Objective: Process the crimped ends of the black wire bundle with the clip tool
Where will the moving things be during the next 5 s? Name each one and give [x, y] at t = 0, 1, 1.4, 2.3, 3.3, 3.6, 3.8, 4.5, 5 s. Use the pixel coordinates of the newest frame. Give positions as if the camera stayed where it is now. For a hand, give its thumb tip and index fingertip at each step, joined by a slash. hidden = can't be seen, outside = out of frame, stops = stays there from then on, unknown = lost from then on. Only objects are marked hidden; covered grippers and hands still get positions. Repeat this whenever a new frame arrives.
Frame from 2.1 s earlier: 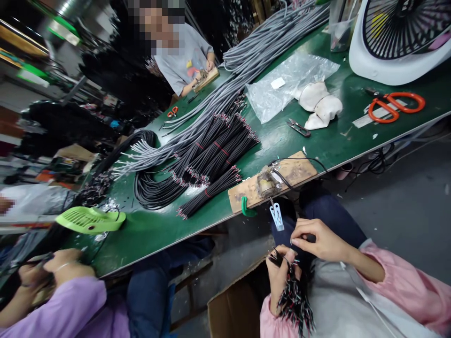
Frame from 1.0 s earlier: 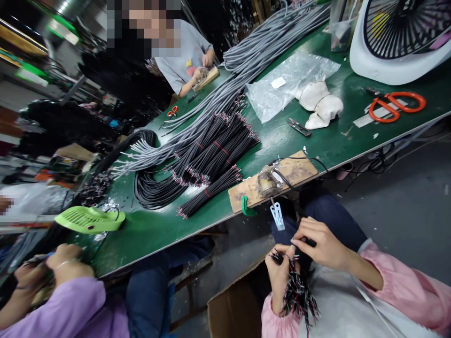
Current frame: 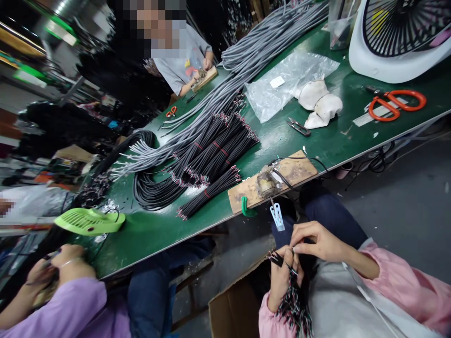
black wire bundle: [294, 300] [283, 295] [282, 284] [294, 299] [298, 300] [294, 299] [296, 297] [294, 293] [292, 291]
left hand: [290, 248]/[294, 269] [283, 243]/[284, 247] [283, 235]/[285, 242] [294, 249]/[294, 256] unknown
right hand: [294, 249]/[292, 250] [275, 208]/[273, 219] [279, 203]/[272, 222] [292, 248]/[294, 249] [288, 247]/[288, 250] [292, 237]/[295, 242] [294, 238]/[294, 243] [294, 242]/[292, 245] [287, 237]/[291, 240]

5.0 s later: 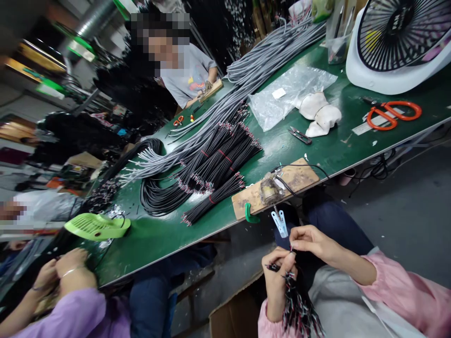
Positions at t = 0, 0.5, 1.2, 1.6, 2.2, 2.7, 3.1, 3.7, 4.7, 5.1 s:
black wire bundle: [296, 300] [288, 307] [297, 303] [291, 304] [288, 303] [290, 292] [290, 288] [300, 298] [291, 304] [292, 305]
left hand: [292, 255]/[294, 262] [285, 254]/[290, 263] [291, 255]/[294, 262] [284, 253]/[290, 265] [285, 253]/[290, 259] [284, 246]/[285, 250] [286, 243]/[288, 248] [306, 261]/[301, 260] [287, 255]/[290, 263] [288, 257]/[290, 265]
right hand: [290, 244]/[294, 247] [289, 246]/[286, 250] [291, 246]/[291, 251] [291, 246]/[289, 247] [288, 233]/[291, 238] [275, 212]/[279, 227] [281, 208]/[276, 229] [291, 260]/[289, 257] [290, 249]/[291, 253] [294, 249]/[294, 254]

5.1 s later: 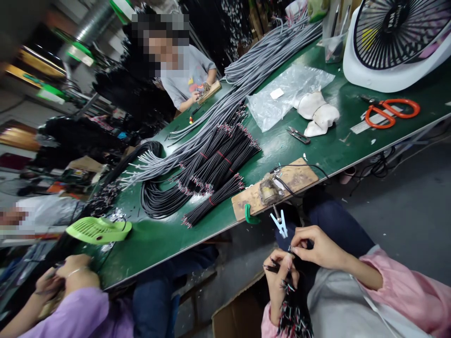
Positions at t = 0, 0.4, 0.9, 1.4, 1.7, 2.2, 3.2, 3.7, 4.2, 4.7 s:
black wire bundle: [294, 305] [296, 305] [296, 304] [296, 301] [295, 301] [292, 303] [296, 304] [289, 310] [294, 302] [292, 281]
left hand: [289, 258]/[291, 265] [289, 257]/[291, 264] [291, 255]/[291, 265] [288, 252]/[290, 263] [287, 251]/[290, 259] [289, 252]/[294, 263] [291, 255]/[292, 263] [287, 259]/[292, 266] [291, 256]/[292, 259] [286, 245]/[288, 248]
right hand: [295, 249]/[295, 254] [294, 248]/[291, 251] [291, 246]/[292, 250] [292, 246]/[294, 252] [290, 245]/[289, 247] [292, 247]/[297, 253] [291, 249]/[293, 253] [292, 247]/[291, 246] [287, 220]/[285, 233] [279, 212]/[278, 225]

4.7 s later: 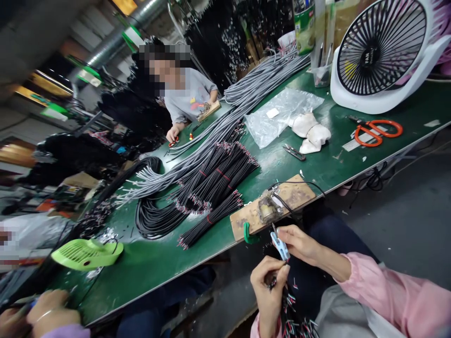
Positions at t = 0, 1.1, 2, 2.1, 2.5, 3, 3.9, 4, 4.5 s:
black wire bundle: [295, 310] [292, 332] outside outside outside outside [299, 337] stops
left hand: [286, 267]/[288, 270] [297, 277]/[307, 294] [296, 280]/[299, 291] [299, 283]/[300, 294] [294, 277]/[298, 285] [287, 282]/[290, 292] [290, 276]/[292, 284] stops
right hand: [277, 232]/[277, 245] [292, 273]/[290, 275] [290, 266]/[299, 275] [290, 267]/[302, 277] [289, 270]/[300, 276] [294, 263]/[294, 272] [293, 269]/[293, 275] [292, 269]/[291, 275] [295, 266]/[292, 271]

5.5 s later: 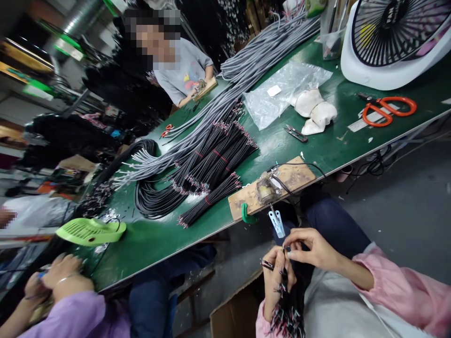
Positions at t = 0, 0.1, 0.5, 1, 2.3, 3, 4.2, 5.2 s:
black wire bundle: [290, 302] [290, 302] [293, 300] [282, 303] [285, 306] [290, 293] [299, 309] [296, 308]
left hand: [282, 250]/[287, 262] [283, 250]/[288, 263] [283, 247]/[288, 261] [282, 259]/[284, 264] [284, 253]/[288, 261] [283, 245]/[283, 245] [303, 257]/[298, 255] [290, 254]/[294, 262]
right hand: [287, 253]/[284, 249] [286, 250]/[284, 248] [283, 241]/[288, 248] [284, 248]/[289, 253] [286, 241]/[288, 244] [275, 211]/[271, 225] [288, 256]/[286, 258] [292, 247]/[292, 252]

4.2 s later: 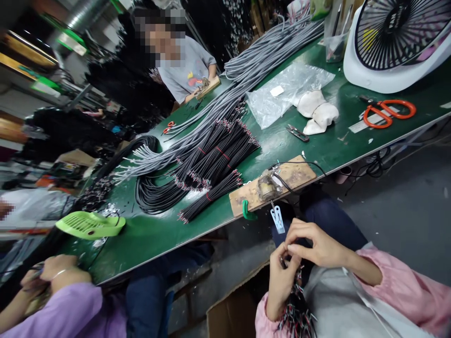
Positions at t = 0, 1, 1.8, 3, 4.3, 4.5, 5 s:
black wire bundle: [297, 303] [293, 302] [290, 299] [297, 293] [296, 291] [295, 293] [293, 294]
left hand: [301, 253]/[296, 252] [288, 251]/[292, 258] [285, 248]/[288, 258] [284, 243]/[288, 254] [282, 242]/[286, 255] [281, 242]/[286, 255] [286, 249]/[287, 254]
right hand: [287, 251]/[285, 254] [291, 244]/[290, 248] [287, 244]/[286, 245] [287, 238]/[287, 242] [286, 234]/[290, 239] [286, 235]/[285, 236] [282, 215]/[281, 230]

